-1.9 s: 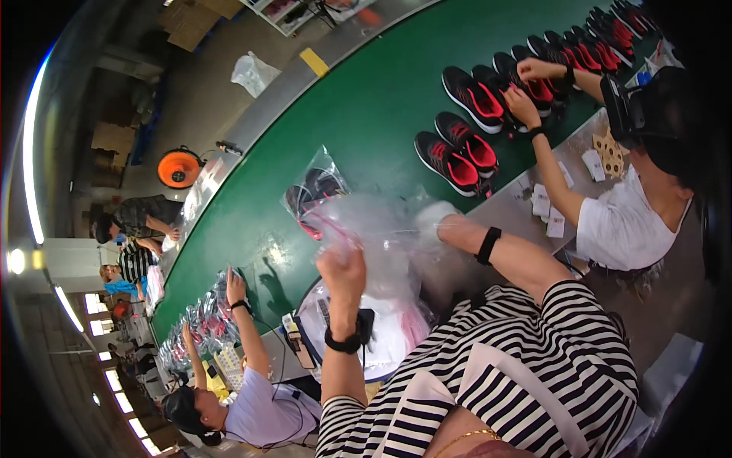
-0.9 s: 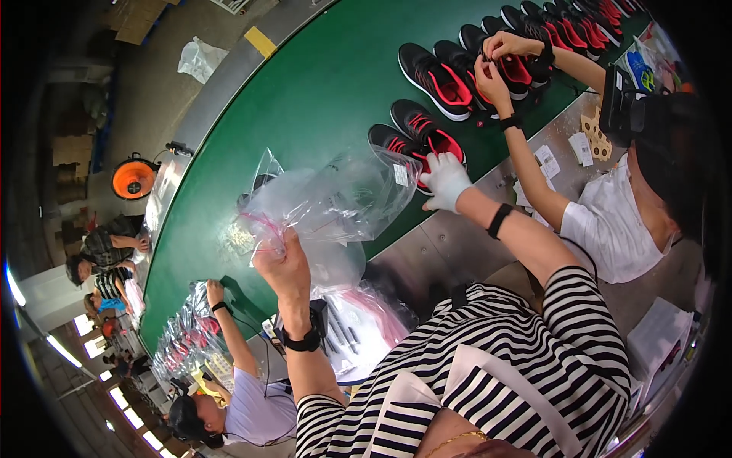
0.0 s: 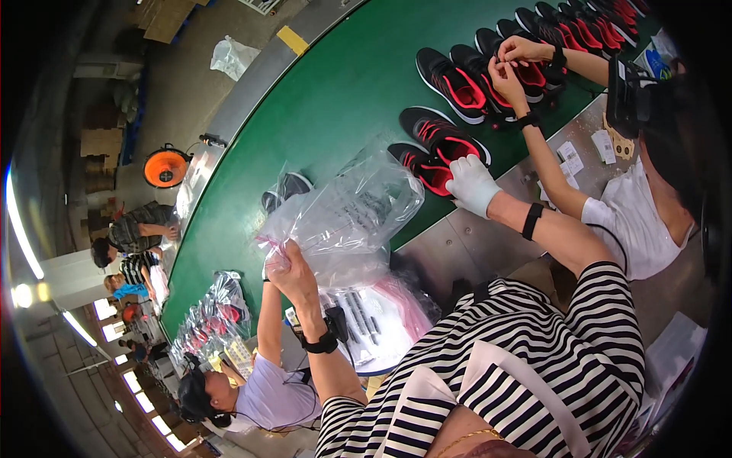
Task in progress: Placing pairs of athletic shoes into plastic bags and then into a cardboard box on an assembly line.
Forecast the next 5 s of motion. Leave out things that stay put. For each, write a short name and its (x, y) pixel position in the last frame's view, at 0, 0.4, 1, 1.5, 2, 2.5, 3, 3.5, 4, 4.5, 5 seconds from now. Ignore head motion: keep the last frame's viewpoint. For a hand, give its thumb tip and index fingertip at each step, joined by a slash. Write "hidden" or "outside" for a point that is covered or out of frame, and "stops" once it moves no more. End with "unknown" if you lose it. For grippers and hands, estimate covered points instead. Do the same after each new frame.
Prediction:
pair of black and red sneakers: (438, 151) (474, 196) (505, 224) stops
pair of black and red sneakers: (462, 82) (462, 82) (462, 82) (462, 82) (462, 82) (462, 82) (462, 82) (462, 82) (423, 102) (414, 108) (412, 120)
bunch of clear plastic bags: (334, 223) (343, 232) (398, 267) (376, 283) (218, 323) (287, 288) (390, 192) (408, 161) (338, 188) (348, 195) (347, 211)
clear plastic bag: hidden hidden hidden hidden hidden hidden (426, 191) (430, 170) (367, 184) (375, 197) (378, 201)
left hand: (288, 240)/(298, 256) (287, 252)/(295, 270) (344, 250)/(347, 265) (317, 283)/(310, 291) (163, 335)/(158, 320) (228, 269)/(226, 250) (355, 169)/(357, 170) (393, 158)/(390, 154) (287, 190)/(287, 190) (310, 189)/(312, 191) (302, 198)/(305, 199)
right hand: (458, 199)/(462, 187) (493, 251)/(498, 237) (487, 282)/(502, 254) (472, 201)/(465, 206) (343, 361)/(326, 359) (401, 277)/(393, 263) (459, 166)/(463, 170) (443, 187)/(436, 177) (442, 147)/(440, 116) (427, 151)/(429, 131) (423, 170)/(431, 149)

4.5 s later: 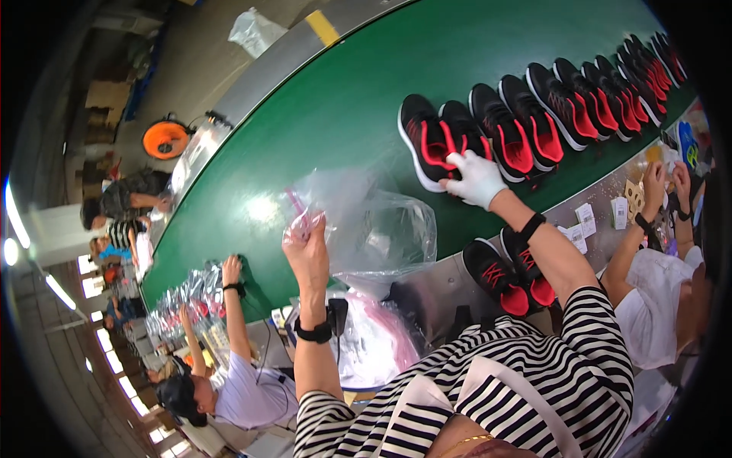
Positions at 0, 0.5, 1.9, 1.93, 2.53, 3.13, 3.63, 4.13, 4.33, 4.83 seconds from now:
pair of black and red sneakers: (444, 140) (438, 151) (396, 265) (395, 252) (385, 264) (366, 214) (364, 232) stops
bunch of clear plastic bags: (360, 229) (358, 249) (368, 247) (380, 247) (392, 259) (373, 218) (329, 222) (363, 230) (358, 252) (362, 255)
clear plastic bag: (387, 232) (387, 253) (381, 255) (387, 256) (384, 273) (362, 206) (362, 216) stops
clear plastic bag: hidden hidden hidden hidden hidden hidden hidden (396, 230) (383, 253) (385, 261)
left hand: (320, 216)/(322, 218) (311, 229)/(314, 229) (453, 262)/(451, 252) (451, 267)/(449, 258) (464, 274)/(456, 266) (393, 261)/(377, 265) (305, 218)/(304, 211) (317, 234)/(315, 230) (314, 238)/(310, 228) (322, 270)/(324, 270)
right hand: (447, 187)/(452, 166) (437, 204)/(449, 182) (435, 284)/(445, 260) (433, 273)/(445, 255) (414, 297)/(415, 289) (340, 256)/(335, 250) (376, 248)/(386, 244) (437, 227)/(440, 212) (408, 255)/(403, 232) (389, 265)/(388, 257)

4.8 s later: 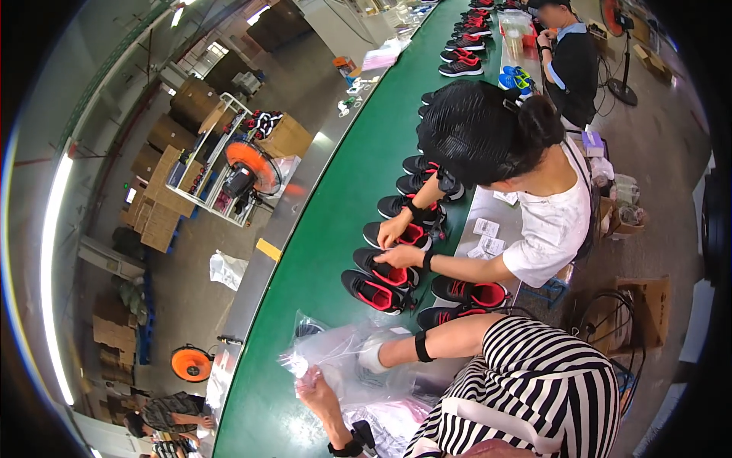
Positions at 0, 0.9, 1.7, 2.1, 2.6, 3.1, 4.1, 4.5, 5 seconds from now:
pair of black and red sneakers: (380, 281) (367, 293) (347, 328) (364, 338) (336, 340) (346, 392) (344, 344) (299, 349) (299, 349)
bunch of clear plastic bags: (343, 364) (335, 361) (338, 365) (304, 305) (315, 345) (340, 356) (336, 350) (296, 362) (321, 358)
clear plastic bag: (360, 361) (351, 359) (345, 369) (310, 303) (322, 343) (346, 380) (335, 342) (297, 345) (297, 345)
left hand: (312, 372)/(314, 374) (300, 372)/(299, 371) (300, 353)/(301, 348) (324, 310)/(326, 306) (373, 323)/(375, 322) (383, 326)/(382, 326) (366, 359)/(359, 363) (294, 364)/(299, 366) (303, 362)/(305, 361)
right hand: (376, 369)/(374, 366) (393, 329)/(392, 315) (390, 299)/(381, 303) (398, 371)/(396, 347) (395, 356)/(390, 338) (406, 380)/(396, 367) (369, 387)/(369, 382) (349, 381)/(355, 375) (359, 343)/(362, 342)

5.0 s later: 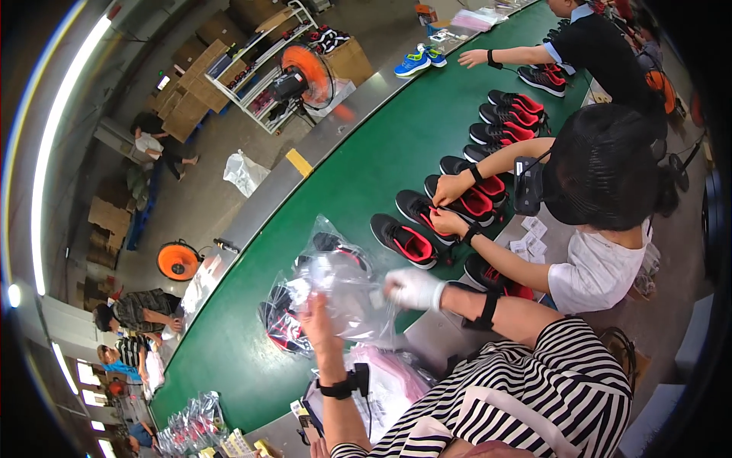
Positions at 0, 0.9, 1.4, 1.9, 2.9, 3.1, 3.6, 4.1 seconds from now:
pair of black and red sneakers: (414, 229) (414, 229) (414, 229) (414, 229) (390, 249) (386, 251) (388, 245) (413, 276)
bunch of clear plastic bags: (343, 295) (356, 326) (363, 334) (361, 335) (363, 327) (363, 325) (358, 318) (360, 302)
clear plastic bag: (360, 300) (373, 328) (377, 331) (379, 330) (379, 336) (378, 335) (376, 322) (368, 298)
left hand: (321, 295)/(323, 294) (325, 324)/(327, 327) (333, 331)/(336, 335) (327, 334)/(329, 333) (321, 330)/(325, 333) (322, 325)/(327, 330) (319, 308)/(320, 310) (333, 270)/(340, 267)
right hand: (390, 291)/(392, 290) (379, 356)/(375, 354) (405, 337)/(400, 334) (420, 303)/(416, 307) (407, 291)/(398, 263) (404, 295)/(400, 278) (405, 267)/(412, 256) (474, 257)/(466, 250)

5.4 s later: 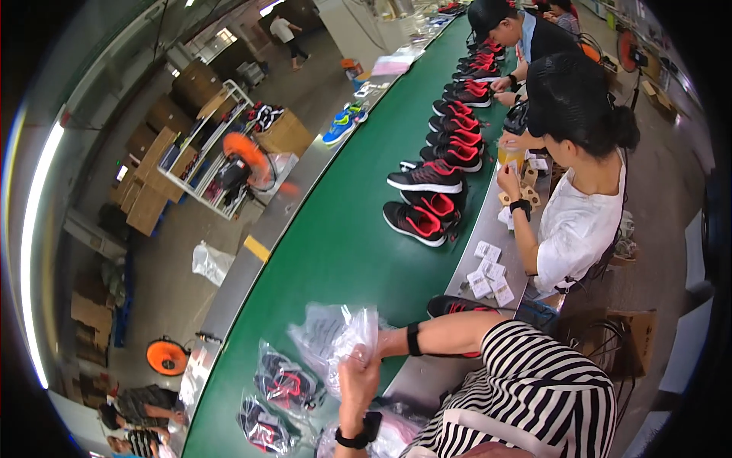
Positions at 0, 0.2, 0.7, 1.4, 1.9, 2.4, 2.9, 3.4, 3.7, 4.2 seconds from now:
pair of black and red sneakers: (341, 343) (325, 332) (322, 339) stops
bunch of clear plastic bags: (337, 341) (324, 323) (353, 346) (382, 348) (387, 374) (400, 379) (403, 376) (416, 380) (418, 379) (421, 373)
left hand: (374, 350)/(369, 354) (355, 340)/(352, 345) (340, 336)/(342, 334) (379, 378)/(379, 374) (381, 387)/(382, 389) (388, 387)/(390, 386) (392, 393)/(394, 391) (404, 396)/(408, 399) (411, 400)/(412, 398) (415, 399)/(418, 396)
right hand: (353, 362)/(355, 360) (352, 372)/(354, 368) (370, 357)/(369, 359) (380, 348)/(371, 341) (393, 392)/(388, 388) (410, 403)/(407, 394) (413, 406)/(410, 396) (424, 412)/(419, 404) (430, 413)/(425, 406) (435, 412)/(431, 407)

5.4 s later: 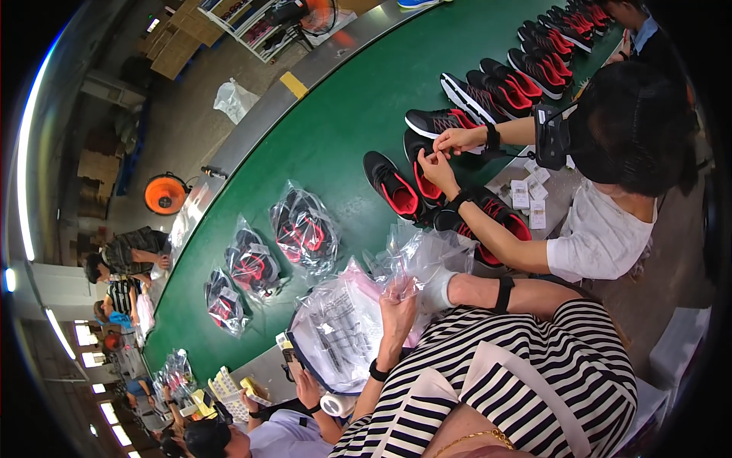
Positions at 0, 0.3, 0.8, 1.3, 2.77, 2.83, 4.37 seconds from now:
pair of black and red sneakers: (406, 179) (406, 179) (406, 179) (406, 179) (415, 187) (417, 207) (409, 194)
bunch of clear plastic bags: (421, 261) (426, 258) (428, 257) (378, 262) (368, 214) (364, 208) (408, 181)
left hand: (415, 282)/(417, 279) (418, 280)/(419, 277) (418, 275)/(420, 272) (338, 268)/(338, 264) (333, 185)/(337, 184) (327, 192)/(332, 189) (467, 190)/(468, 183)
right hand: (416, 300)/(411, 295) (418, 301)/(413, 295) (427, 300)/(421, 293) (426, 230)/(418, 224) (506, 153)/(488, 154) (482, 212)/(477, 195) (424, 236)/(409, 228)

